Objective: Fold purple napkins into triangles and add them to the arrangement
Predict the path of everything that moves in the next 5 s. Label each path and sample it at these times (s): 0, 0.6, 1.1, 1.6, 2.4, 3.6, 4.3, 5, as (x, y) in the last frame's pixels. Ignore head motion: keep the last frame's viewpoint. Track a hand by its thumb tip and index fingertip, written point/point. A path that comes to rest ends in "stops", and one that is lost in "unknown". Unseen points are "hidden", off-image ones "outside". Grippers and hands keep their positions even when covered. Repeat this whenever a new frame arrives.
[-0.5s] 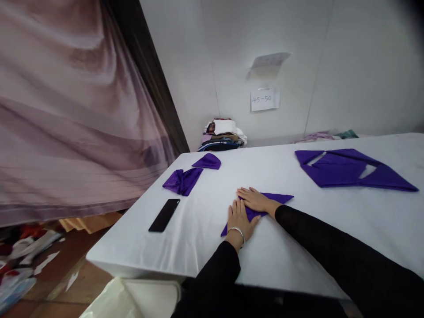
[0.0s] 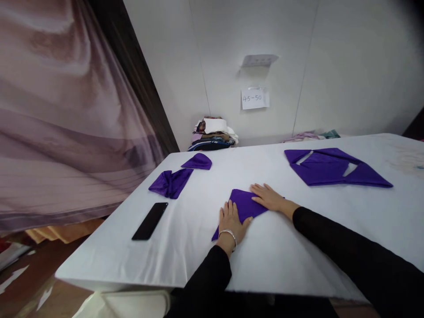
left hand: (251, 216)/(234, 203) (250, 217)/(234, 204) (239, 226)/(224, 211) (241, 227)/(228, 212) (243, 228)/(230, 214) unknown
right hand: (253, 199)/(248, 189) (249, 213)/(241, 199) (255, 207)/(248, 195) (254, 206)/(248, 194) (240, 191)/(239, 194) (247, 191)/(245, 183) (248, 208)/(242, 195) (249, 222)/(242, 203)

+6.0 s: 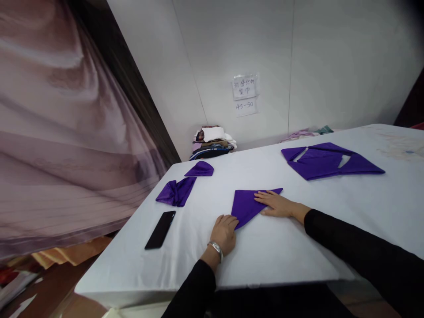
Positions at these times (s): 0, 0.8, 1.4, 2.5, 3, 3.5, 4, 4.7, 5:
purple satin napkin: (246, 206) (259, 221) (259, 211) stops
left hand: (233, 233)/(241, 221) (254, 220)/(256, 220) (243, 211)/(242, 204) (239, 211)/(238, 206) (235, 216)/(234, 212) (237, 212)/(238, 205) (269, 223)/(259, 204) (269, 222)/(261, 202) (267, 224)/(254, 205)
right hand: (262, 214)/(254, 200) (269, 244)/(263, 246) (263, 195)/(261, 190) (265, 191)/(262, 185) (264, 191)/(262, 190) (264, 190)/(263, 191) (266, 187)/(265, 190) (248, 208)/(245, 196) (252, 202)/(251, 193)

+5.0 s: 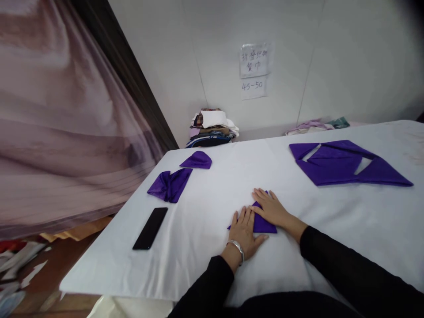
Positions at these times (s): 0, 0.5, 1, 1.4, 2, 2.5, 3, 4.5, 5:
purple satin napkin: (260, 222) (260, 222) (260, 220) (254, 212) (243, 210) (243, 206) stops
left hand: (267, 237)/(255, 211) (238, 250)/(227, 227) (249, 228)/(255, 215) (243, 216)/(247, 212) (234, 210)/(231, 200) (251, 219)/(245, 201) (251, 219)/(245, 200) (225, 212)/(221, 200) (246, 205)/(239, 192)
right hand: (252, 208)/(251, 195) (256, 204)/(256, 191) (256, 204)/(254, 192) (264, 204)/(256, 195) (263, 208)/(269, 212) (249, 211)/(244, 199) (237, 212)/(238, 195) (251, 211)/(249, 192) (251, 211)/(249, 191)

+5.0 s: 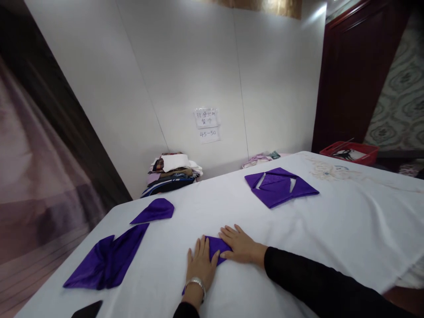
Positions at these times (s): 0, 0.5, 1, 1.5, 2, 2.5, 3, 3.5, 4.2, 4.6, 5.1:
purple satin napkin: (215, 250) (215, 250) (215, 250) (215, 250) (212, 257) (215, 248) (225, 262) stops
left hand: (217, 252)/(208, 238) (205, 262)/(200, 246) (205, 262)/(200, 246) (196, 270)/(192, 254) (200, 265)/(195, 256) (206, 259)/(207, 256) (209, 284)/(220, 273) (226, 271)/(221, 251) (224, 272)/(215, 252) (207, 278)/(201, 264) (211, 258)/(212, 258)
right hand: (222, 257)/(218, 233) (208, 261)/(206, 233) (207, 263)/(203, 238) (224, 253)/(220, 232) (229, 252)/(224, 235) (228, 249)/(219, 233) (240, 240)/(231, 243) (227, 256)/(218, 247) (227, 253)/(225, 234) (232, 250)/(229, 232) (231, 244)/(227, 234)

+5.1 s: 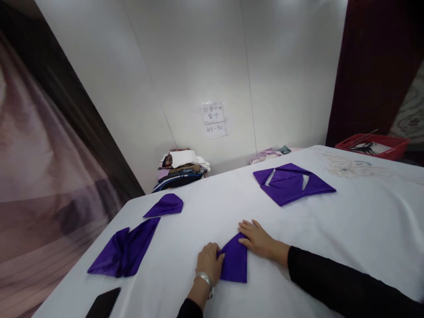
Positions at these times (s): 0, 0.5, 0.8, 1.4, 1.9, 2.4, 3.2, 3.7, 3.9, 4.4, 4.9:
purple satin napkin: (235, 260) (236, 258) (243, 219) (255, 191) (252, 190) (252, 188) stops
left hand: (220, 254)/(221, 254) (225, 242)/(228, 245) (231, 238)/(232, 228) (233, 241)/(237, 236) stops
right hand: (240, 242)/(236, 231) (242, 252)/(237, 245) (249, 219)/(250, 218) (258, 191)/(260, 190) (256, 196)/(256, 186) (256, 195)/(254, 190) (250, 192)/(243, 189) (251, 192)/(246, 185) (250, 192)/(247, 185) (251, 191)/(254, 185) (250, 194)/(252, 186)

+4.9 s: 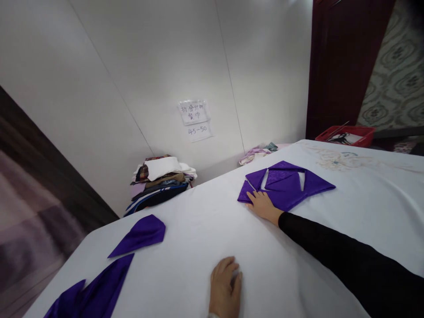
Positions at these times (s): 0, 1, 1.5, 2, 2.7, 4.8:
left hand: (238, 274)/(238, 266) (237, 274)/(236, 266) (235, 272)/(236, 265) (236, 272)/(236, 265) (236, 275)/(238, 266) outside
right hand: (247, 203)/(248, 192) (245, 204)/(239, 197) (249, 200)/(243, 192) (248, 200)/(244, 192) (248, 199)/(240, 193) unknown

